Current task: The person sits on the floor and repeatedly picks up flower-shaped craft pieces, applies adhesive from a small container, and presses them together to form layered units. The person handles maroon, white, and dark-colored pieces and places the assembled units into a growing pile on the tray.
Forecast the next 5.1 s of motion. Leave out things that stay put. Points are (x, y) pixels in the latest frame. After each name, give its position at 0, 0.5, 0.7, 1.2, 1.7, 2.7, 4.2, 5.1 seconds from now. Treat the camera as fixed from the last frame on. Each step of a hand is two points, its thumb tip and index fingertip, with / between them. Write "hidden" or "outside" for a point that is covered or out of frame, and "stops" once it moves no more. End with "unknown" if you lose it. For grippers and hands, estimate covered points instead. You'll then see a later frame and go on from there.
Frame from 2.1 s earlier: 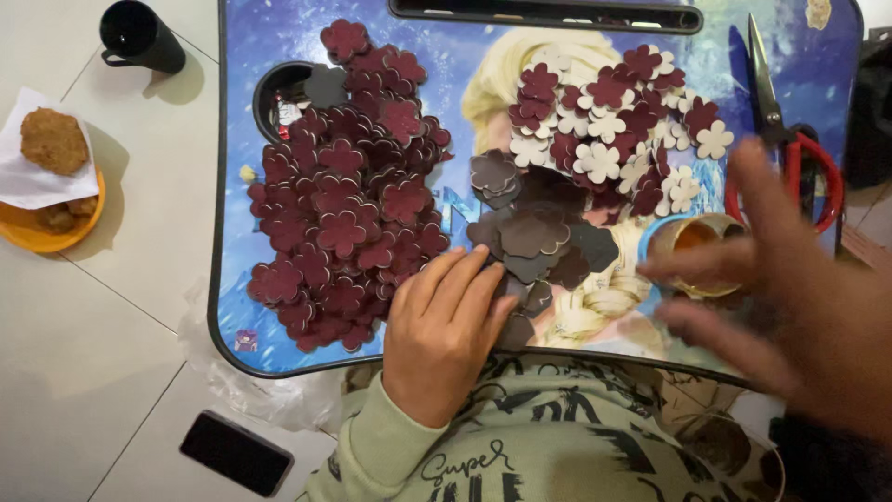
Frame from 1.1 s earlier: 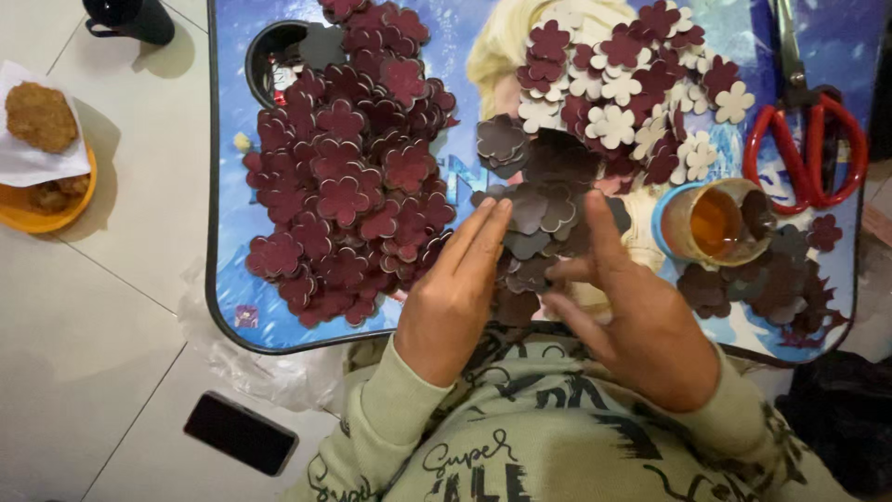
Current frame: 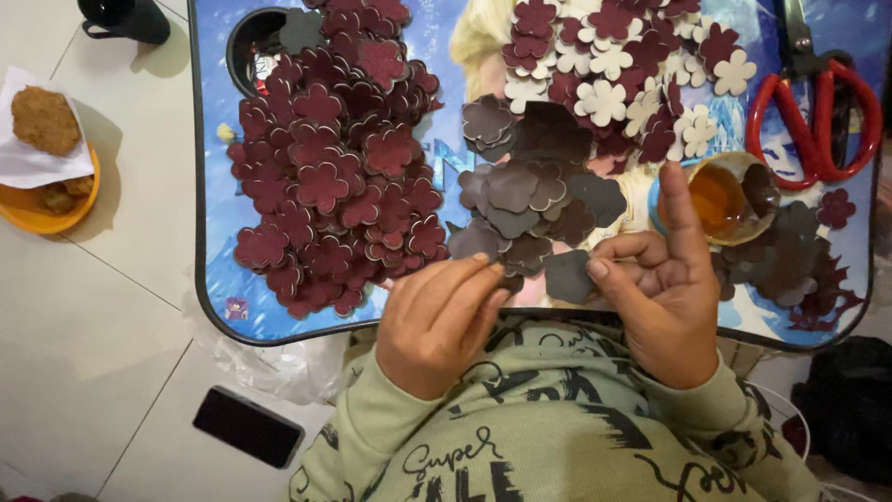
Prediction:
dark brown flower cutout: hidden hidden hidden hidden hidden (611, 210) hidden (565, 262)
dark grey flower cutout: (569, 276) (559, 246) (572, 227) hidden hidden hidden hidden hidden
left hand: (498, 291)/(491, 267) (517, 286)/(519, 255) (531, 244)/(531, 201) (505, 231)/(503, 213) (542, 254)/(538, 206) (598, 249)/(606, 147) (491, 209)/(495, 158) (534, 247)/(542, 209)
right hand: (602, 265)/(674, 171) (566, 268)/(668, 183) (550, 224)/(631, 141) (562, 225)/(625, 146) (572, 174)/(631, 73) (651, 191)/(774, 58) (533, 257)/(617, 151) (606, 260)/(671, 132)

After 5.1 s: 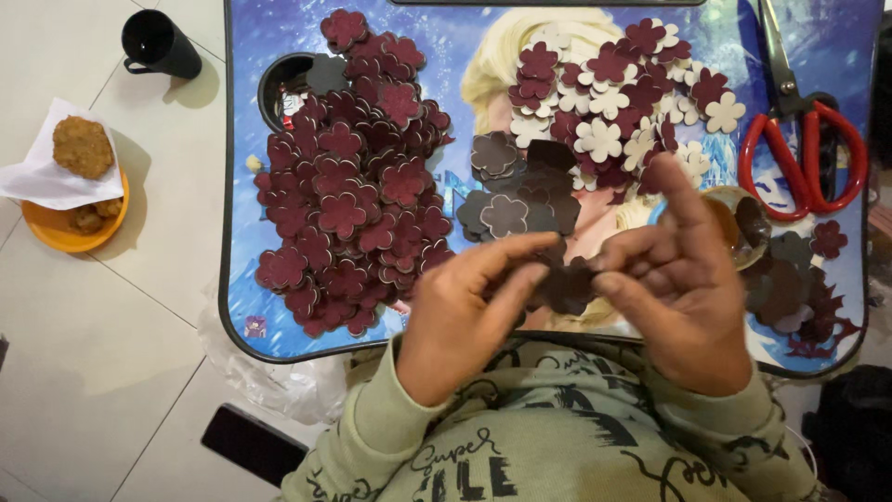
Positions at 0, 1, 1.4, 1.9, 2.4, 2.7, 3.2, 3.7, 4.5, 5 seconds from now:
small maroon flower cutout with white back: hidden hidden hidden hidden hidden (622, 149) (599, 262) (582, 288) (574, 295) (609, 353)
dark brown flower cutout: (567, 286) (596, 281) (591, 286) (597, 273) stops
left hand: (538, 271)/(545, 236) (564, 290)/(590, 261) (567, 287)/(591, 252) (588, 236)/(602, 199) (603, 166)/(603, 125) (612, 158)/(610, 141) (585, 266)/(585, 213) (554, 292)/(552, 221) (550, 290)/(540, 222) (543, 315)/(546, 266)
right hand: (607, 285)/(667, 165) (734, 280)/(862, 223) (731, 263)/(756, 228) (721, 263)/(726, 233) (628, 279)/(679, 237) (656, 299)/(702, 265) (672, 316)/(678, 288) (611, 322)/(586, 296) (633, 330)/(621, 311) (638, 362)/(688, 324)

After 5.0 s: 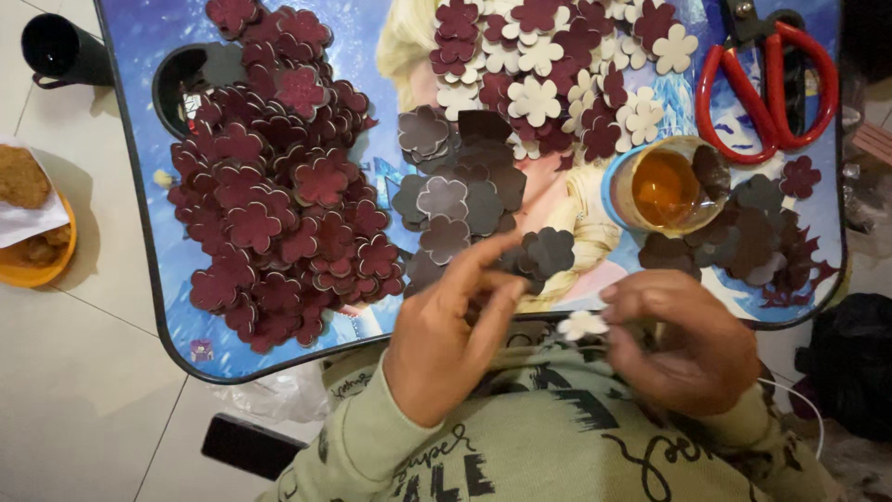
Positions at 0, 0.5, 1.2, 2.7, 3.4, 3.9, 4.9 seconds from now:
small maroon flower cutout with white back: (581, 326) (606, 309) (580, 303) (525, 298) (513, 293) (523, 297) (529, 289)
dark brown flower cutout: (549, 251) (559, 239) (533, 259) (513, 297) (506, 292) (517, 294) (523, 288)
left hand: (509, 295)/(507, 243) (555, 276)/(552, 267) (486, 253)/(520, 240) (489, 291)/(476, 208) (501, 302)/(465, 208) (505, 306)/(470, 211) (517, 313)/(471, 210)
right hand: (614, 329)/(656, 290) (636, 317)/(681, 271) (611, 304)/(632, 212) (553, 294)/(555, 195) (566, 286)/(577, 190) (550, 302)/(558, 201) (558, 292)/(570, 193)

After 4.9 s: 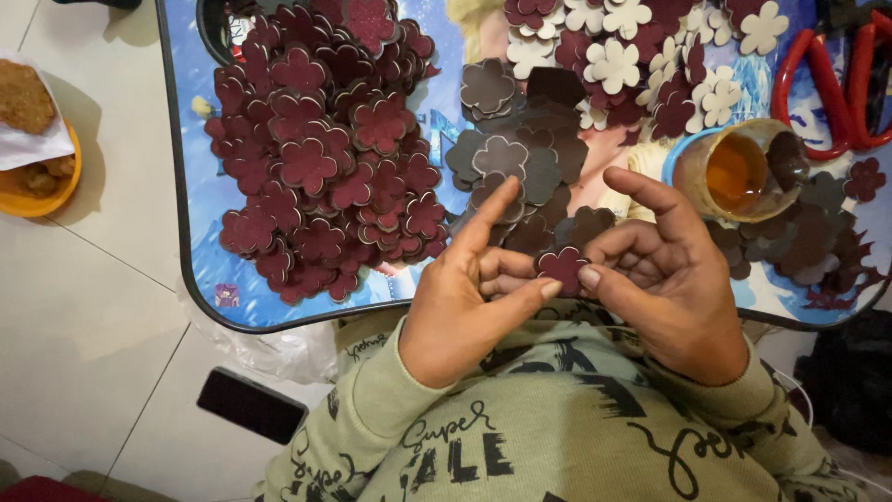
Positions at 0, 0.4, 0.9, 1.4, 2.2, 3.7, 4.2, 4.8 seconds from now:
small maroon flower cutout with white back: (562, 269) (571, 257) (580, 263) stops
dark brown flower cutout: (562, 266) (571, 254) (580, 259) stops
left hand: (550, 292)/(509, 183) (540, 263)/(480, 162) (557, 275)/(496, 163) (557, 273)/(500, 164) (559, 268)/(503, 161) (570, 282)/(546, 189) (562, 272)/(539, 187) (570, 273)/(542, 183)
right hand: (590, 275)/(615, 175) (592, 277)/(617, 175) (601, 261)/(633, 166) (597, 259)/(628, 166) (592, 265)/(632, 164) (599, 272)/(646, 167) (598, 269)/(638, 166) (595, 271)/(637, 165)

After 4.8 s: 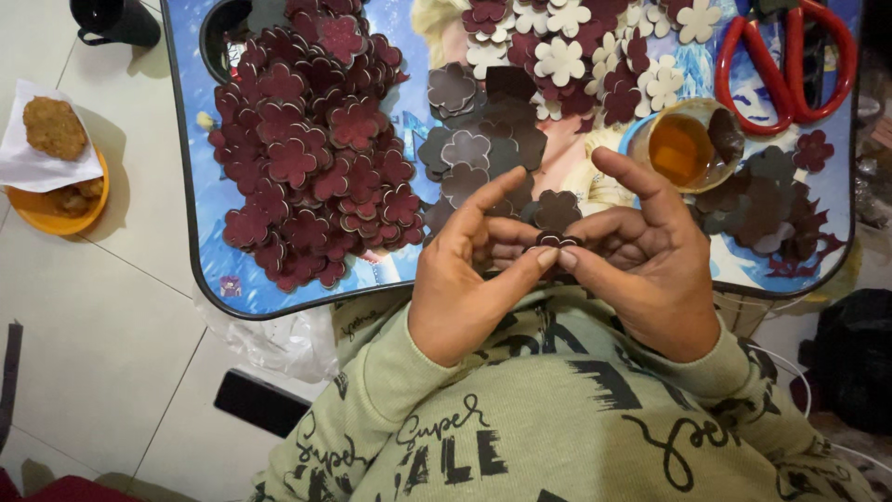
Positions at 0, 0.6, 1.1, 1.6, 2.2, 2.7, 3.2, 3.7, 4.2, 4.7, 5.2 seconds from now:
small maroon flower cutout with white back: (556, 244) (541, 245) (544, 245) (558, 270) (419, 216) (273, 228) (248, 230) stops
dark brown flower cutout: (556, 241) (541, 242) (544, 241) (559, 266) (421, 214) (275, 227) hidden hidden hidden hidden hidden
small maroon flower cutout with white back: hidden hidden hidden hidden hidden hidden hidden hidden (592, 101) (546, 186) (537, 231)
left hand: (545, 257)/(517, 176) (525, 238)/(499, 172) (539, 265)/(515, 182) (545, 292)/(519, 189) (400, 228)/(354, 166) (264, 241)/(195, 211) (448, 195)/(441, 152) (589, 123)/(605, 90) (583, 120)/(591, 92) (531, 188)/(522, 152) (511, 231)/(515, 191)
right hand: (570, 255)/(603, 154) (581, 250)/(604, 159) (571, 250)/(592, 160) (580, 261)/(590, 169) (594, 220)/(595, 157) (623, 223)/(633, 179) (705, 181)/(735, 154) (625, 194)/(673, 146) (612, 197)/(660, 153) (618, 228)/(667, 188) (621, 267)/(610, 234)

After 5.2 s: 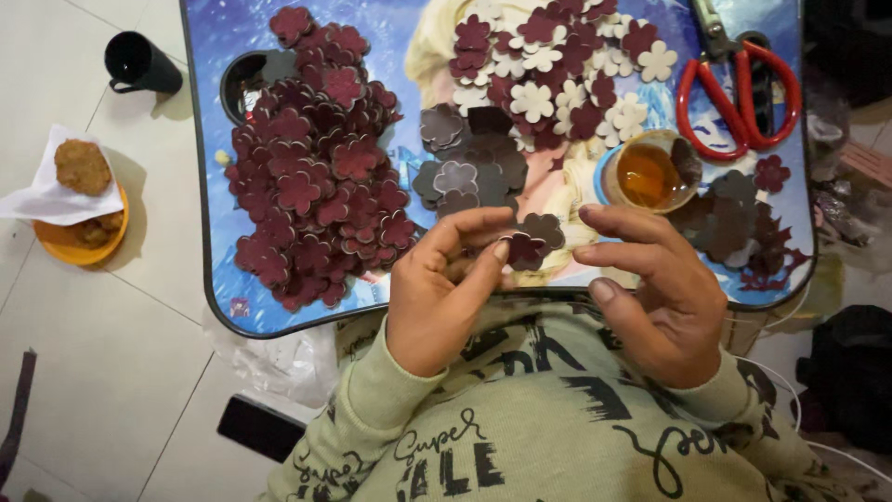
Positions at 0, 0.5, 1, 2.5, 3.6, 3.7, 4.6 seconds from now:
small maroon flower cutout with white back: (524, 251) (532, 256) (534, 260) (555, 287) (532, 294) (528, 296) (528, 304)
dark brown flower cutout: hidden hidden hidden (490, 236) (517, 287) (516, 290) (524, 293)
left hand: (500, 252)/(504, 215) (516, 271)/(489, 193) (515, 274)/(487, 191) (483, 223)/(472, 197) (495, 292)/(484, 215) (494, 296)/(481, 221) (505, 302)/(477, 220)
right hand: (603, 283)/(589, 252) (577, 281)/(552, 263) (572, 276)/(544, 259) (575, 283)/(580, 243) (557, 285)/(545, 224) (557, 288)/(543, 227) (547, 296)/(534, 227)

